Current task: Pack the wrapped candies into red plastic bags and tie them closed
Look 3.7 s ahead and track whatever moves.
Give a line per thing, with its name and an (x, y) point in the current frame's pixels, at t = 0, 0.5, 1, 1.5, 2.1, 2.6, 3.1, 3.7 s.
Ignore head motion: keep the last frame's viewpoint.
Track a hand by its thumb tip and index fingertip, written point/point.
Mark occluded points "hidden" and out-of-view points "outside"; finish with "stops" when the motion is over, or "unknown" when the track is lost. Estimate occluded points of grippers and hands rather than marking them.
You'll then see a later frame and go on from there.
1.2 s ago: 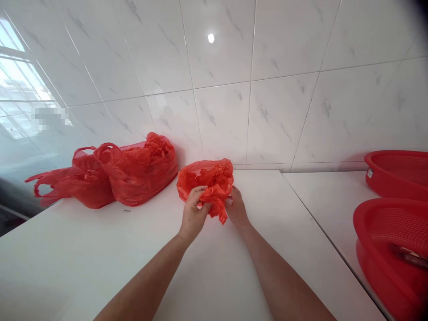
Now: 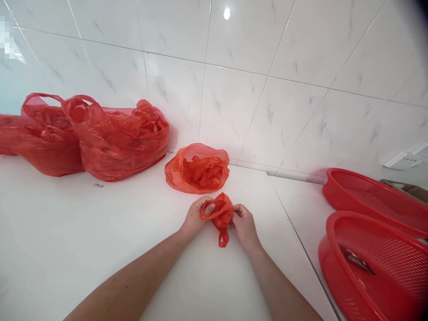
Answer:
small red plastic bag: (221, 214) (233, 219) (220, 211) (224, 212) (223, 226) (218, 220) (227, 222) (215, 242)
left hand: (216, 206)/(217, 204) (205, 213)/(210, 212) (193, 195)/(195, 196) (184, 193)/(190, 190) (217, 234)/(219, 238) (217, 219)/(219, 224) (209, 212)/(204, 214) (207, 219)/(216, 220)
right hand: (230, 212)/(229, 213) (256, 201)/(250, 203) (249, 207)/(248, 197) (252, 212)/(258, 199) (244, 218)/(242, 212) (234, 219)/(228, 221) (246, 218)/(246, 211) (228, 248)/(224, 252)

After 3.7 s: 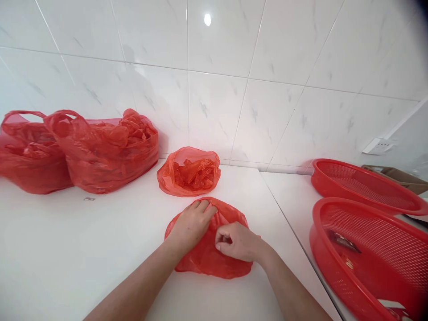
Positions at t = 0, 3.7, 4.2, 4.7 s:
small red plastic bag: (211, 241) (218, 235) stops
left hand: (201, 220)/(210, 220) (193, 210)/(193, 207) stops

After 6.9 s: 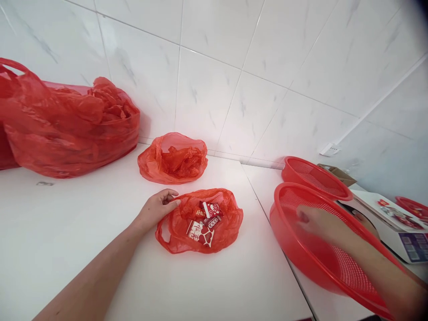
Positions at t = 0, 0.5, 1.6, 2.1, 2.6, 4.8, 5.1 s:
small red plastic bag: (201, 221) (192, 222) (213, 191) (208, 201) (203, 199) (195, 233) (199, 228)
left hand: (181, 201)/(179, 196) (180, 202)/(179, 197) (166, 135)/(154, 116) (168, 162)/(149, 129) (204, 200)/(196, 187) (201, 206)/(195, 206) (205, 203)/(204, 198)
right hand: (298, 213)/(307, 215) (217, 222)/(213, 217) (281, 157)/(278, 161) (268, 200)/(257, 172) (217, 195)/(215, 175) (190, 211)/(191, 205) (205, 196)/(207, 202)

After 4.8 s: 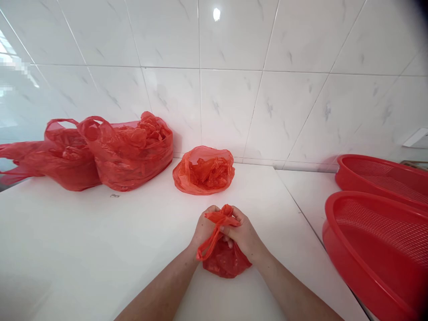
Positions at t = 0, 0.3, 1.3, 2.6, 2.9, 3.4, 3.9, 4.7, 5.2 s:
small red plastic bag: (225, 250) (230, 244) (227, 242) (228, 244) (230, 245) (232, 243) (234, 232) (236, 221) (235, 225)
left hand: (230, 220)/(224, 220) (233, 218)/(233, 211) (223, 210)/(221, 206) (227, 214)/(224, 213) (231, 221)/(228, 220) (228, 224)/(225, 219) (218, 211)/(213, 215) (204, 200)/(202, 207) (242, 246)/(249, 220)
right hand: (218, 225)/(220, 218) (234, 209)/(237, 215) (228, 220)/(230, 226) (226, 222)/(230, 208) (235, 220)/(233, 216) (238, 221)/(232, 209) (251, 205)/(253, 202) (260, 208)/(256, 206) (244, 211)/(243, 217)

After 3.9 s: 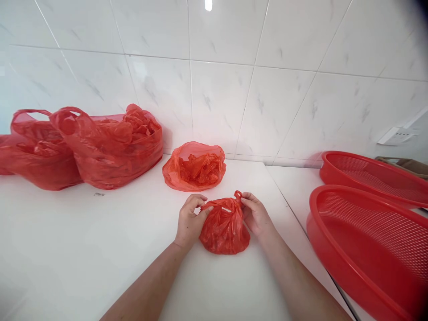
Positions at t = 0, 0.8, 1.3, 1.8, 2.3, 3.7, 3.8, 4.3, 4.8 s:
small red plastic bag: (224, 227) (226, 216) (225, 220) (144, 213) (83, 220) stops
small red plastic bag: hidden hidden hidden hidden hidden (203, 139) (210, 145) (248, 215) (224, 213)
left hand: (209, 207)/(204, 212) (195, 197)/(192, 204) (232, 240)/(240, 215) (145, 223)/(149, 213) (179, 204)/(185, 194) (193, 137)/(190, 137) (199, 155)/(197, 150) (232, 231)/(240, 225) (207, 199)/(204, 202)
right hand: (241, 200)/(244, 197) (250, 203)/(247, 201) (234, 207)/(234, 212) (236, 206)/(234, 211) (235, 206)/(233, 211) (201, 199)/(206, 179) (213, 191)/(215, 183) unknown

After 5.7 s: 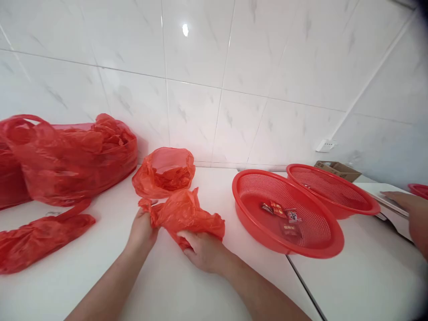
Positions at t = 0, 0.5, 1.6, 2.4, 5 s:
small red plastic bag: (184, 217) (179, 237) (185, 250) (191, 250) (195, 226)
left hand: (162, 208)/(157, 202) (139, 224)/(139, 227) (193, 253)/(197, 254) (165, 290)/(174, 289) (161, 214)/(163, 208)
right hand: (186, 250)/(175, 234) (237, 247)/(227, 239) (205, 296)/(199, 299) (201, 230)/(204, 225) unknown

